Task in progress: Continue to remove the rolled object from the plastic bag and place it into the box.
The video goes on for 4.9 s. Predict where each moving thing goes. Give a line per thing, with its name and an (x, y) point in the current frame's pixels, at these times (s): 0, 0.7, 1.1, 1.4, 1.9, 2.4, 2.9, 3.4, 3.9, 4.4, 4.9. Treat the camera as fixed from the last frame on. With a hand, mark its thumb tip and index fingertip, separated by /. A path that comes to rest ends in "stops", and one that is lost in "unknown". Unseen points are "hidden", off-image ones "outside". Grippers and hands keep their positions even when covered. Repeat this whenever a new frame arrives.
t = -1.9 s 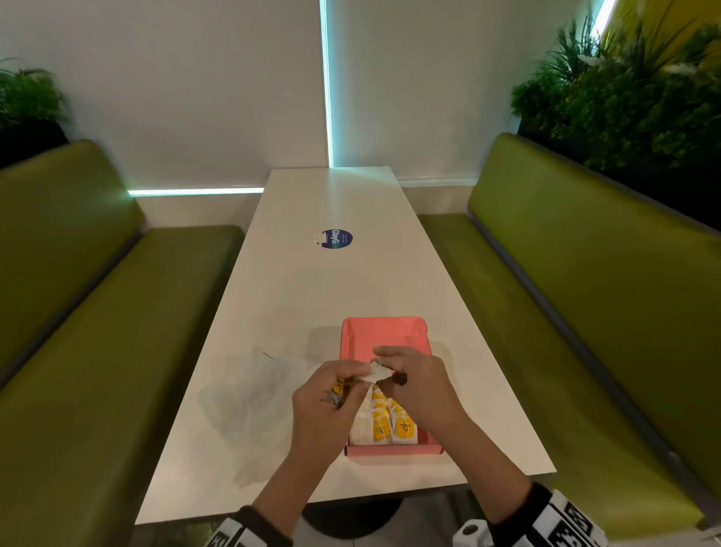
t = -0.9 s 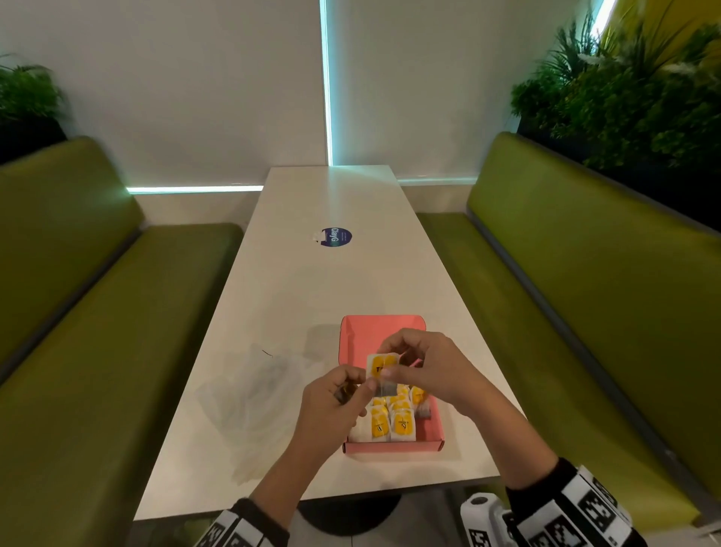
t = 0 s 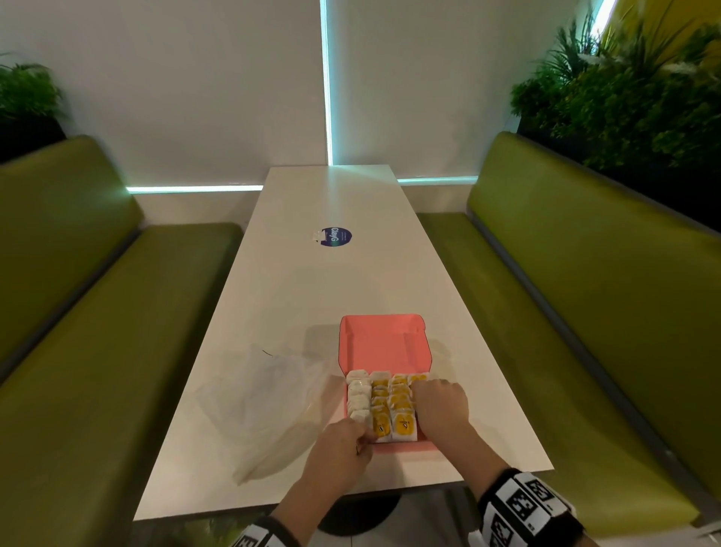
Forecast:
tea bag with yellow tag: (421, 391) (419, 399) (422, 407) (420, 405) (421, 407) (421, 411) stops
tea bag with yellow tag: hidden hidden hidden hidden (353, 408) (370, 400) (393, 332) (391, 427) (375, 403) (370, 399) (369, 397)
left hand: (376, 437)/(381, 426) (368, 434)/(379, 428) (369, 432)/(378, 426) (370, 432)/(378, 425) (366, 423)/(361, 372) (380, 421)/(357, 345) (357, 412)/(363, 394) (350, 378)/(361, 369) (371, 395)/(375, 397) (366, 388)/(367, 387) (362, 386)/(364, 386)
right hand: (425, 392)/(417, 390) (422, 403)/(419, 381) (427, 410)/(429, 402) (424, 405)/(426, 400) (391, 400)/(389, 391) (361, 373)/(358, 388) (404, 334)/(405, 334) (385, 406)/(383, 406) (380, 406)/(375, 383) (390, 378)/(389, 384) (393, 394)/(392, 397)

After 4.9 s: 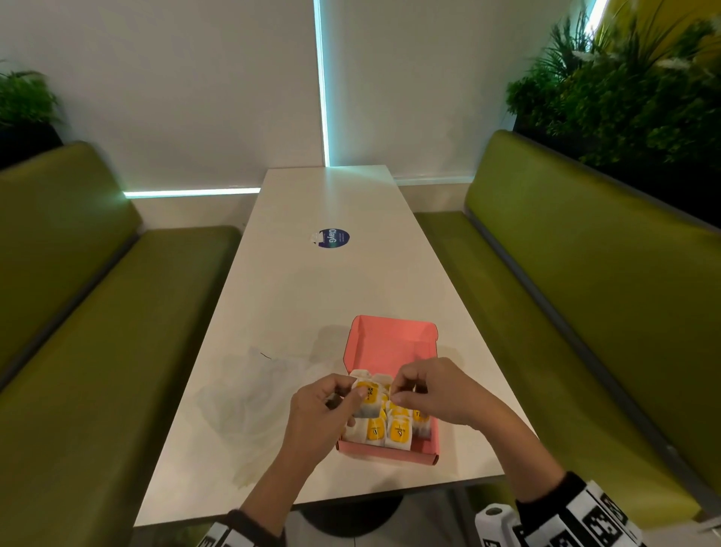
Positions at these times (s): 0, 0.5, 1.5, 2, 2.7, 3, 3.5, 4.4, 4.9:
tea bag with yellow tag: (367, 398) (367, 395) (371, 397) (372, 384) (368, 380) (361, 375) (358, 374) (349, 363) (358, 367)
left hand: (361, 387)/(362, 388) (361, 386)/(363, 387) (373, 390)/(371, 387) (368, 386)/(367, 378) (361, 378)/(360, 374) (351, 371)/(353, 366) (348, 364)/(350, 364) (336, 361)/(343, 359) (342, 363)/(349, 362)
right hand: (391, 395)/(391, 398) (379, 395)/(382, 381) (380, 382)/(387, 379) (370, 401)/(355, 385) (374, 395)/(367, 376) (370, 396)/(372, 387) (370, 402)/(364, 399) (370, 389)/(353, 379) (380, 382)/(362, 372)

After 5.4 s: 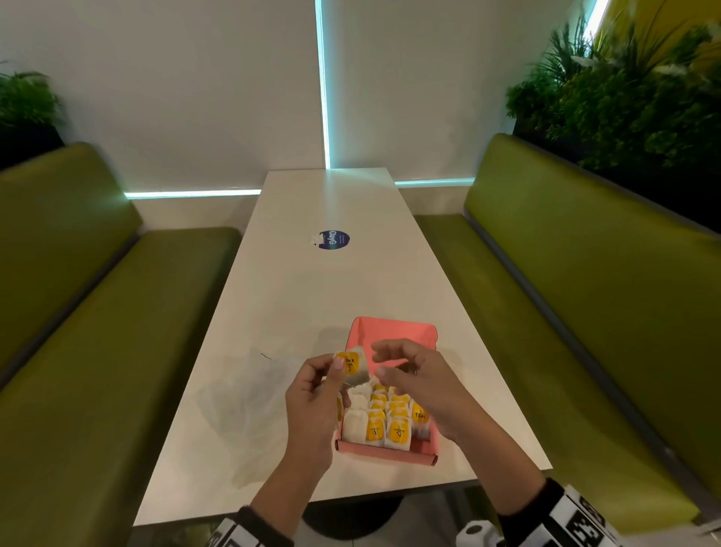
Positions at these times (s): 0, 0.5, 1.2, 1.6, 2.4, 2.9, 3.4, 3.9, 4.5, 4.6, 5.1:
tea bag with yellow tag: (351, 367) (371, 379) (380, 377) (386, 397) (416, 432) (417, 432) (417, 428) (414, 422) (415, 420) (414, 419) (408, 419)
left hand: (339, 359)/(343, 361) (379, 387)/(380, 390) (375, 387)/(382, 384) (394, 404)/(389, 403) (381, 445)/(382, 439) (381, 446)/(382, 438) (380, 446)/(383, 442) (378, 447)/(382, 440) (379, 447)/(381, 440) (379, 446)/(380, 439) (375, 440)/(374, 439)
right hand: (375, 368)/(371, 348) (372, 364)/(371, 362) (381, 359)/(378, 358) (380, 396)/(380, 380) (419, 418)/(412, 421) (420, 407)/(410, 386) (421, 426)/(423, 404) (412, 418)/(420, 419) (410, 411)/(419, 393) (417, 405)/(420, 394) (411, 411)/(405, 411)

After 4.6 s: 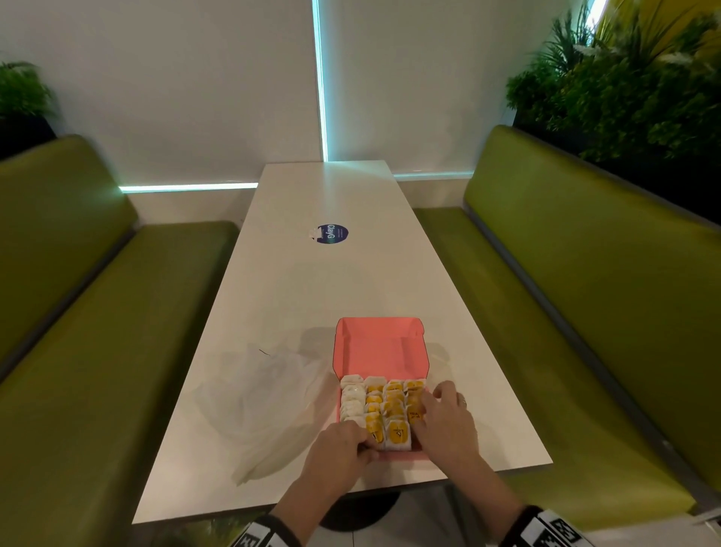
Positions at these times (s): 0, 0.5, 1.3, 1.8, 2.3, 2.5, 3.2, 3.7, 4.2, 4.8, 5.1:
tea bag with yellow tag: hidden hidden (366, 392) (373, 378) (386, 366) (379, 406) (375, 381) (363, 375) (376, 375) (373, 375) (381, 385)
left hand: (379, 443)/(380, 435) (375, 436)/(374, 435) (359, 366)/(362, 355) (360, 381)/(367, 372) (334, 364)/(345, 358) (376, 403)/(378, 369) (371, 377)/(374, 380) (360, 373)/(362, 368) (360, 381)/(367, 367) (361, 370)/(366, 373) (369, 378)/(374, 383)
right hand: (417, 401)/(420, 389) (411, 407)/(405, 407) (370, 379)/(376, 382) (379, 379)/(380, 377) (393, 365)/(397, 367) (381, 392)/(384, 388) (375, 389)/(381, 384) (374, 377)/(373, 398) (375, 377)/(370, 359) (379, 400)/(374, 374) (380, 383)/(380, 376)

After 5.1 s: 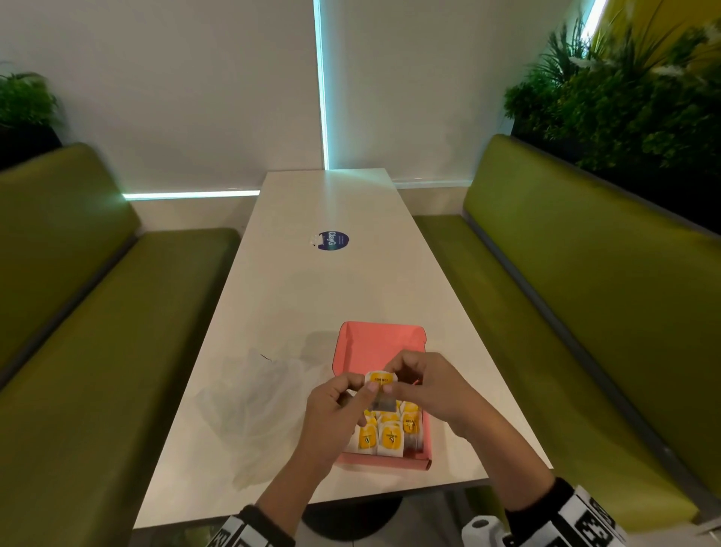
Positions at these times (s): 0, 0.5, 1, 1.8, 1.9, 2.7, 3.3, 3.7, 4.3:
tea bag with yellow tag: (382, 389) (392, 391) (418, 417) hidden hidden (407, 437) (406, 434) hidden hidden
left hand: (370, 382)/(375, 387) (383, 397)/(383, 395) (388, 446)/(390, 433) (385, 442)/(386, 437) stops
right hand: (380, 387)/(381, 380) (386, 403)/(395, 392) (410, 422)/(423, 424) (406, 421)/(406, 418) (407, 425)/(408, 417) (405, 416)/(408, 397) (418, 414)/(416, 425) (407, 428)/(408, 439) (408, 431)/(410, 435)

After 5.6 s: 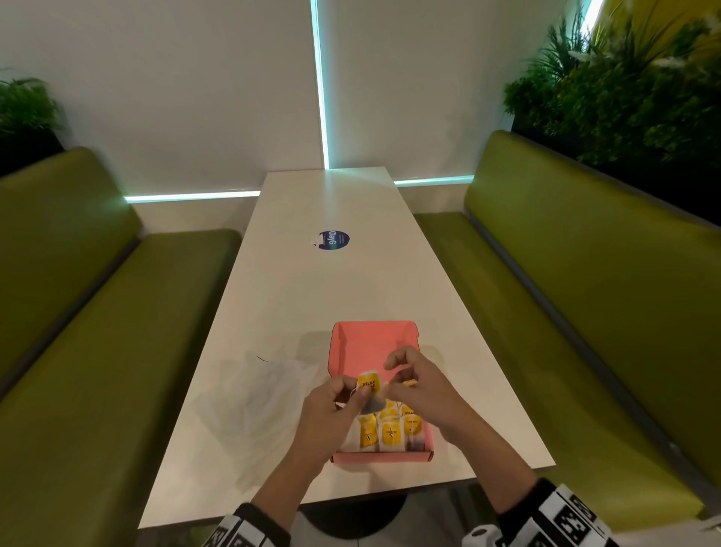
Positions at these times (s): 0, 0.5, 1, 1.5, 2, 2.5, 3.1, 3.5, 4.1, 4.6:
tea bag with yellow tag: (371, 390) (381, 383) (387, 440) (380, 397) (386, 400) (390, 372) (393, 368) (390, 366) (386, 374) (424, 411)
left hand: (368, 385)/(369, 395) (383, 406)/(361, 365) (363, 381)/(362, 358) (378, 390)/(378, 392) (376, 382)/(370, 370) (382, 396)/(378, 386) (372, 387)/(374, 390) (383, 398)/(384, 395) (387, 394)/(382, 386) (392, 426)/(401, 430)
right hand: (381, 390)/(382, 369) (391, 370)/(397, 369) (381, 411)/(384, 409) (377, 389)/(375, 377) (383, 397)/(383, 394) (383, 384)/(385, 374) (387, 370)/(385, 363) (385, 367)/(384, 364) (383, 376)/(387, 367) (414, 421)/(418, 413)

